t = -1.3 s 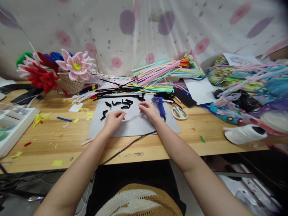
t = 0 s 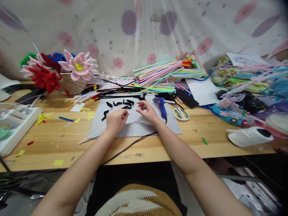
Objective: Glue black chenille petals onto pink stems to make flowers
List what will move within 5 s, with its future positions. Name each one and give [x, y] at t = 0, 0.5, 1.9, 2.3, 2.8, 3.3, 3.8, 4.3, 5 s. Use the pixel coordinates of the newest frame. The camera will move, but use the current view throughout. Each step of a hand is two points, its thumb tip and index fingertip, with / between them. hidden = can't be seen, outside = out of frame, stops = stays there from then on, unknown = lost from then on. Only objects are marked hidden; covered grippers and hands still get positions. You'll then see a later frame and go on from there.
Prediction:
pink chenille stem: [108, 125] [106, 124] [103, 123] [102, 124] [100, 120] [99, 119] [99, 120] [99, 121] [104, 124]
right hand: [136, 110]/[136, 106] [134, 112]/[134, 112] [134, 115]/[134, 113] [133, 112]/[133, 113] [132, 112]/[132, 114] [129, 116]/[129, 114] [129, 115]/[129, 115] [127, 116]/[128, 116] [131, 109]/[133, 108]

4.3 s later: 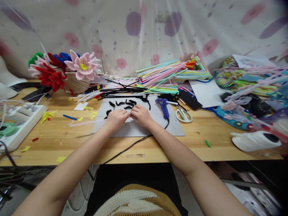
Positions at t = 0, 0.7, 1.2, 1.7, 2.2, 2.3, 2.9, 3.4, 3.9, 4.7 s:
pink chenille stem: [102, 120] [107, 124] [113, 134] [115, 136] [113, 136] [113, 136] [114, 138] [115, 139] [113, 141] [112, 141]
short black chenille petal: [128, 108] [128, 108] [128, 108] [128, 108] [128, 108] [128, 108] [128, 107] [128, 107] [122, 110] [126, 111]
left hand: [128, 116]/[127, 119] [127, 114]/[127, 115] [129, 112]/[132, 114] [123, 108]/[124, 108] [124, 109]/[123, 111] [124, 110]/[123, 111] [120, 110]/[121, 109] [123, 108]/[123, 108] [124, 110]/[119, 109] [124, 109]/[121, 103]
right hand: [129, 115]/[130, 116] [133, 109]/[135, 108] [133, 109]/[135, 108] [137, 104]/[137, 105] [139, 102]/[140, 107] [141, 102]/[141, 108] [133, 106]/[133, 101] [131, 110]/[132, 107] [133, 110]/[134, 108] [132, 111]/[132, 105]

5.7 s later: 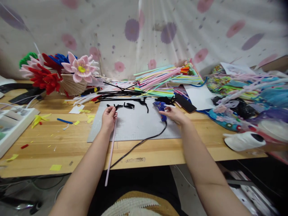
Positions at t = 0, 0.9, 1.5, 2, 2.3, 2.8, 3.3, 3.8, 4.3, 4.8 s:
short black chenille petal: [116, 107] [118, 112] stops

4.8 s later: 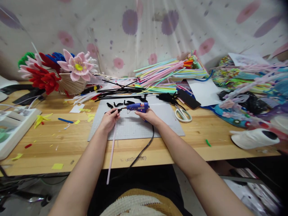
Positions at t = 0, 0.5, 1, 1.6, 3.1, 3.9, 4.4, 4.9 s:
short black chenille petal: [118, 110] [118, 111] [118, 110] [118, 111] [118, 111] [110, 107] [105, 107] [104, 108]
blue hot glue gun: [139, 107] [139, 107] [140, 107] [138, 108] [138, 109] [163, 99] [163, 103] [164, 105]
left hand: [119, 111]/[118, 109] [119, 111]/[117, 109] [119, 111]/[117, 109] [119, 110]/[117, 109] [119, 110]/[117, 109] [108, 107]/[106, 106] [102, 106]/[102, 107] [101, 105]/[101, 108]
right hand: [135, 112]/[139, 115] [135, 112]/[139, 114] [135, 112]/[139, 115] [134, 112]/[138, 115] [134, 114]/[139, 116] [157, 102]/[159, 103] [160, 110]/[168, 110] [110, 118]/[116, 115]

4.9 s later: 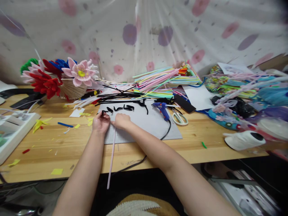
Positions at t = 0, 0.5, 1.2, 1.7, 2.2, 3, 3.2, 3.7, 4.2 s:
pink chenille stem: [113, 150] [128, 128] [147, 119] [146, 121] stops
short black chenille petal: [104, 112] [107, 111] [121, 115] stops
left hand: [102, 109]/[102, 112] [105, 110]/[105, 111] [119, 112]/[120, 112] [120, 114]/[120, 113] stops
right hand: [111, 122]/[116, 118] [125, 106]/[125, 107] [132, 115]/[131, 116] [131, 118]/[130, 118] [129, 118]/[130, 119] [129, 119]/[128, 117] [127, 120]/[126, 116] [125, 118]/[124, 118] [125, 119]/[123, 118]

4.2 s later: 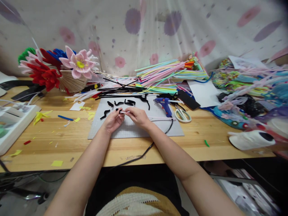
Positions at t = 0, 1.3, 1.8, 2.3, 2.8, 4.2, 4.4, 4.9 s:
pink chenille stem: [148, 118] [148, 118] [146, 121] [143, 122] [138, 124] [133, 125] stops
short black chenille petal: [121, 112] [124, 108] [121, 109] [118, 108] [114, 107] hidden hidden hidden
left hand: [121, 110]/[121, 109] [123, 106]/[124, 107] [121, 106]/[120, 106] [117, 104]/[119, 105] [111, 103]/[113, 105] [114, 102]/[114, 104] [116, 101]/[115, 102] [115, 98]/[115, 100]
right hand: [125, 113]/[124, 113] [125, 108]/[125, 108] [122, 108]/[121, 109] [120, 107]/[119, 108] [115, 107]/[114, 109] [119, 109]/[119, 112] [120, 109]/[120, 112] [122, 111]/[122, 113]

